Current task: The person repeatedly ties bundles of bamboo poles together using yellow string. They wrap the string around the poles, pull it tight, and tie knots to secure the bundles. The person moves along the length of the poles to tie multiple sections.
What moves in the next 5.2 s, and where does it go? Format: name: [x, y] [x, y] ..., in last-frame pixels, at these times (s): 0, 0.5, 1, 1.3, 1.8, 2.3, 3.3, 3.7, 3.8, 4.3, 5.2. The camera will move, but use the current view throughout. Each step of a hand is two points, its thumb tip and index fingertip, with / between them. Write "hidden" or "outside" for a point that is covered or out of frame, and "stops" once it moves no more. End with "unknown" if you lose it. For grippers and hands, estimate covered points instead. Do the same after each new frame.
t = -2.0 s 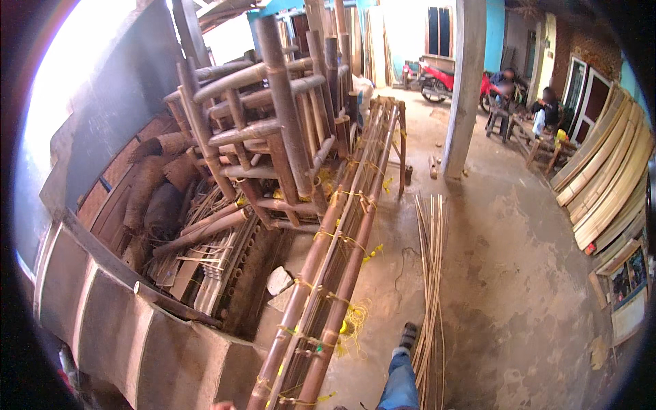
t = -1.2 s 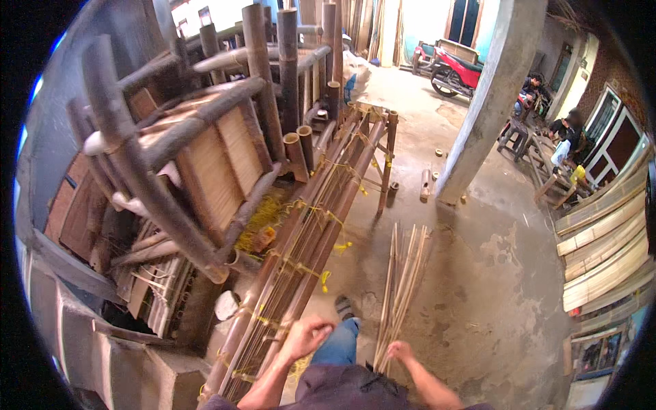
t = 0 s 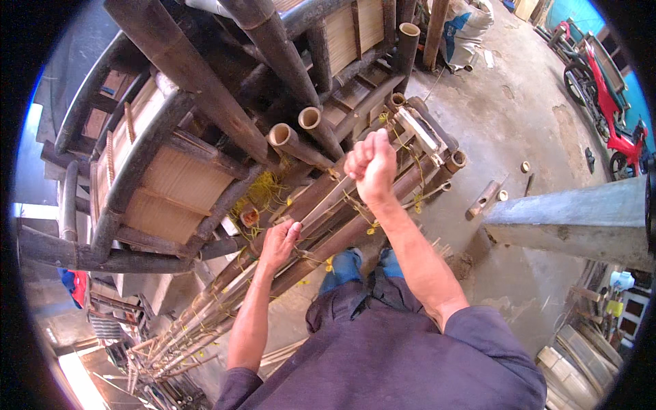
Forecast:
long thin bamboo strip: [313, 213] [338, 191] [273, 238] [271, 235] [296, 182] [296, 182] [328, 220] [266, 263] stops
yellow string with bundled ends: [359, 205] [359, 205] [311, 205] [283, 169] [344, 192] stops
yellow string with bundled ends: [412, 154] [412, 154] [412, 154] [412, 154] [412, 154] [412, 154] [421, 201] [396, 149] [398, 146] [373, 154] [373, 154]
yellow string with bundled ends: [293, 244] [293, 244] [293, 244] [293, 244] [293, 244] [293, 244] [293, 244] [299, 242] [301, 241] [308, 239] [300, 243]
left hand: [299, 224]/[296, 235] [335, 208]/[334, 204] [346, 204]/[342, 196] [346, 202]/[346, 202] [324, 136]/[329, 144] [371, 131]/[365, 129] [401, 151]/[398, 157] [364, 108]/[369, 115] [363, 110]/[367, 120] [255, 199]/[259, 196] [272, 216]/[282, 225]
right hand: [383, 130]/[370, 155] [390, 257]/[389, 243] [288, 191]/[282, 189] [308, 159]/[312, 163] [363, 259]/[368, 257] [438, 215]/[437, 212] [415, 197]/[426, 204] [407, 220]/[409, 216] [394, 200]/[400, 201] [327, 276]/[332, 280] [306, 295]/[305, 292]

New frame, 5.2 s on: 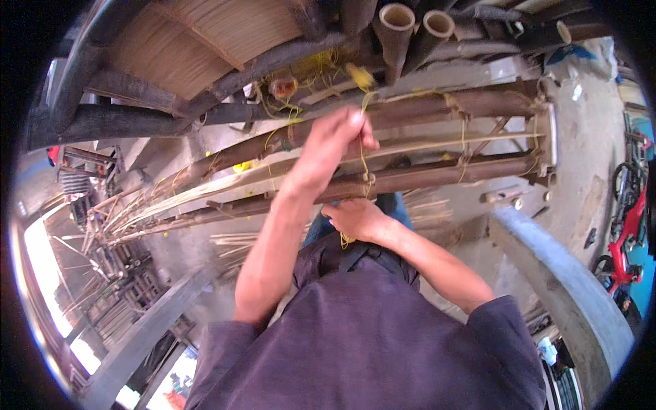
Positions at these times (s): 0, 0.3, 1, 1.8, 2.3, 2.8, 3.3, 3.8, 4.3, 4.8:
long thin bamboo strip: [269, 171] [269, 171] [218, 193] [255, 173] [212, 192] [216, 189] [238, 180] stops
yellow string with bundled ends: [364, 159] [366, 149] [389, 142] [413, 136] [413, 136] [413, 136] [413, 136] [413, 136] hidden hidden
yellow string with bundled ends: hidden hidden [163, 193] [268, 177] [259, 178] [259, 178] [259, 178] [259, 178] [259, 178] hidden
yellow string with bundled ends: hidden hidden [189, 211] [187, 219] [186, 224] [196, 167] [237, 204] [198, 216] [224, 189] [267, 269]
left hand: [360, 114]/[365, 132] [363, 72]/[368, 85] [288, 178]/[286, 176] [285, 97]/[286, 109] [222, 197]/[226, 188] [230, 196]/[231, 191] [229, 122]/[234, 131] [201, 189]/[210, 175] [166, 184]/[172, 168] [112, 177]/[113, 173]
right hand: [333, 219]/[332, 213] [353, 230]/[341, 220] [170, 148]/[187, 130] [282, 240]/[270, 229] [200, 233]/[208, 232] [201, 166]/[203, 159] [236, 239]/[234, 231] [260, 257]/[264, 254] [260, 212]/[267, 201] [269, 292]/[277, 288]

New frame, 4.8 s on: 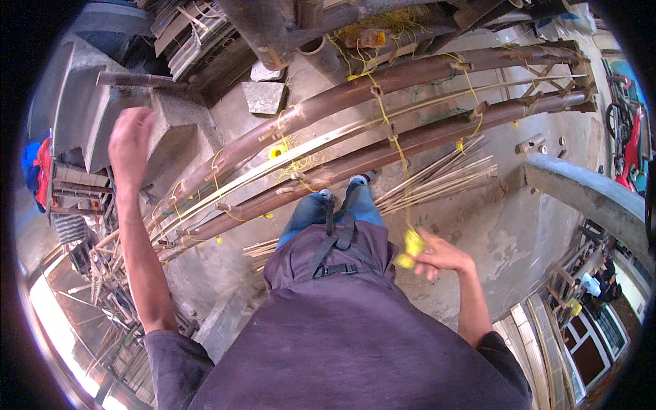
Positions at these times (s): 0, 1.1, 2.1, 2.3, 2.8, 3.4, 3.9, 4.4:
long thin bamboo strip: [333, 136] [272, 164] [287, 155] [287, 155] [287, 155] [290, 156] [289, 153] [336, 136]
yellow string with bundled ends: [410, 231] hidden [372, 121] [372, 121] [372, 121] hidden hidden hidden
yellow string with bundled ends: [292, 164] [326, 326] [292, 157] [286, 153] stops
yellow string with bundled ends: hidden [204, 208] [204, 208] [204, 208] [249, 191] [231, 185] [160, 163] [247, 182]
left hand: [148, 120]/[149, 112] [296, 153]/[296, 154] [283, 86]/[284, 96] [238, 109]/[241, 104] [185, 138]/[191, 137] [241, 186]/[239, 184] [225, 195]/[226, 191] [223, 124]/[225, 138]
right hand: [418, 259]/[418, 254] [218, 172]/[222, 161] [312, 224]/[306, 218] [325, 234]/[312, 218] [266, 217]/[273, 214] [205, 142]/[213, 134] [169, 170]/[165, 166] [244, 247]/[236, 240]

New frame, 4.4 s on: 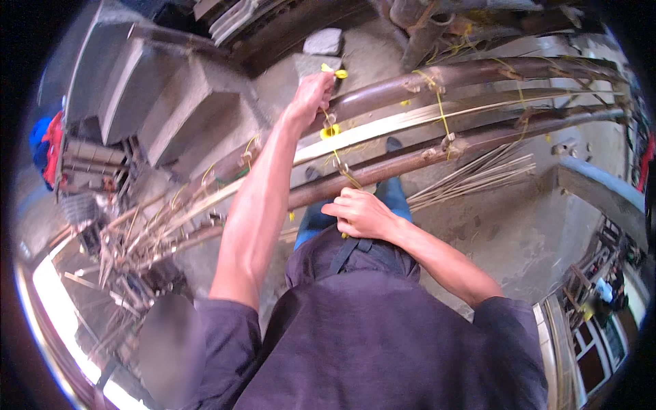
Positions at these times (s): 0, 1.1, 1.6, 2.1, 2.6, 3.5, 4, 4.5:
long thin bamboo strip: [395, 123] [395, 123] [395, 123] [374, 122] [377, 124] [377, 124] [320, 142] [253, 177]
yellow string with bundled ends: [334, 149] [394, 118] stops
yellow string with bundled ends: [258, 180] [258, 180] [258, 180] [206, 194] [227, 199] [257, 177] stops
yellow string with bundled ends: [214, 199] [214, 199] [214, 199] [214, 199] [214, 199] [214, 199] [179, 213] [175, 200]
left hand: [330, 72]/[331, 89] [205, 180]/[211, 172] [139, 144]/[132, 128] [272, 172]/[271, 169] [248, 169]/[258, 168] [128, 161]/[128, 153] [224, 193]/[226, 189] [202, 200]/[215, 199]
right hand: [342, 222]/[333, 213] [397, 169]/[399, 164] [315, 242]/[315, 233] [181, 181]/[182, 165] [267, 230]/[266, 225] [264, 257]/[278, 231] [155, 201]/[155, 192] [237, 244]/[238, 242]

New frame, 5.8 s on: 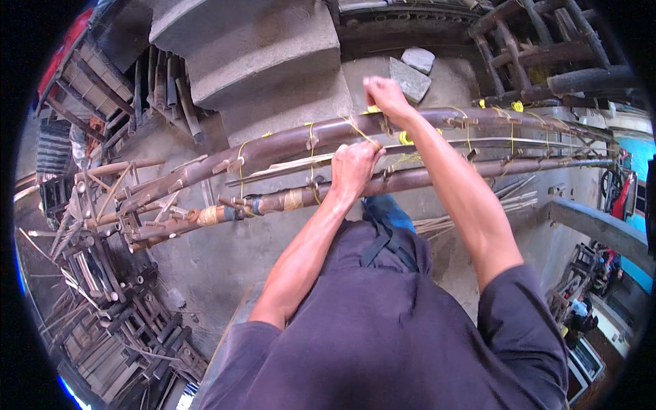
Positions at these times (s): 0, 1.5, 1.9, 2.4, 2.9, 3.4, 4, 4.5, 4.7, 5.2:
long thin bamboo strip: [461, 142] [463, 136] [463, 136] [463, 143] [434, 144] [434, 144] [391, 144] [428, 140] [420, 146] [420, 145]
yellow string with bundled ends: [367, 131] [370, 150] [382, 153] stops
yellow string with bundled ends: [312, 164] hidden [309, 176] [257, 141] [257, 86] [280, 124] [310, 172] [310, 172] [300, 182] [276, 206]
yellow string with bundled ends: [241, 174] [241, 174] [241, 174] [241, 174] [248, 174] [254, 174] [278, 185] [154, 176] [238, 157] [247, 137]
left hand: [383, 145]/[377, 142] [373, 91]/[366, 90] [307, 90]/[302, 85] [322, 167]/[317, 166] [319, 104]/[312, 120] [287, 76]/[291, 71] [244, 193]/[250, 179] [253, 181]/[254, 182] stops
right hand: [368, 76]/[367, 94] [385, 204]/[382, 214] [311, 218]/[313, 218] [306, 107]/[315, 89] [293, 239]/[290, 234] [262, 179]/[275, 173] [278, 238]/[287, 232] [140, 160]/[150, 151] [249, 141]/[266, 143] [242, 103]/[244, 116]

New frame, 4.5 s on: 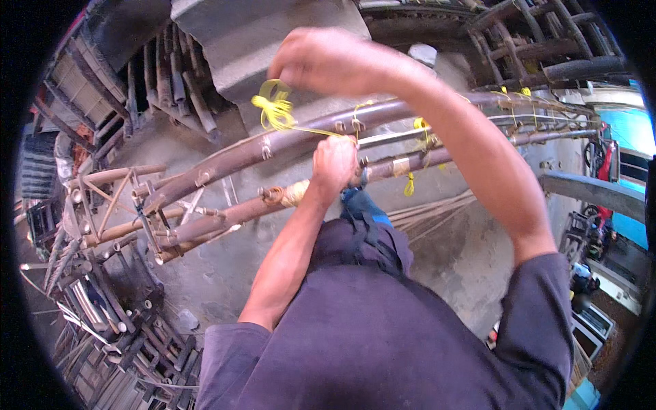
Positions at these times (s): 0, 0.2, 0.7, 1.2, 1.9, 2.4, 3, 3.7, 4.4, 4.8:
long thin bamboo strip: [497, 119] [491, 123] [490, 123] [467, 124] [505, 122] [505, 122] [505, 122] hidden hidden hidden
yellow string with bundled ends: [422, 138] [414, 147] [391, 169] [366, 193] [435, 127] [403, 141] [422, 110] hidden hidden hidden
yellow string with bundled ends: [277, 111] [327, 123] [352, 100] [338, 133] [338, 133] [338, 133] [338, 133] hidden hidden hidden
long thin bamboo strip: hidden hidden hidden hidden hidden hidden hidden hidden [438, 224] [427, 232]
left hand: [356, 146]/[351, 149] [363, 147]/[355, 153] [358, 147]/[353, 150] [352, 154]/[346, 157] [368, 74]/[357, 71] [398, 124]/[396, 127] [317, 55]/[315, 36] [439, 114]/[437, 109] [495, 152]/[497, 146] [493, 160]/[496, 150]
right hand: [280, 78]/[286, 76] [350, 105]/[365, 110] [359, 64]/[355, 78] [350, 215]/[353, 219] [414, 142]/[401, 153] [403, 153]/[398, 143] [376, 222]/[374, 215] [417, 259]/[417, 255] [435, 217]/[431, 220] [426, 230]/[424, 231]

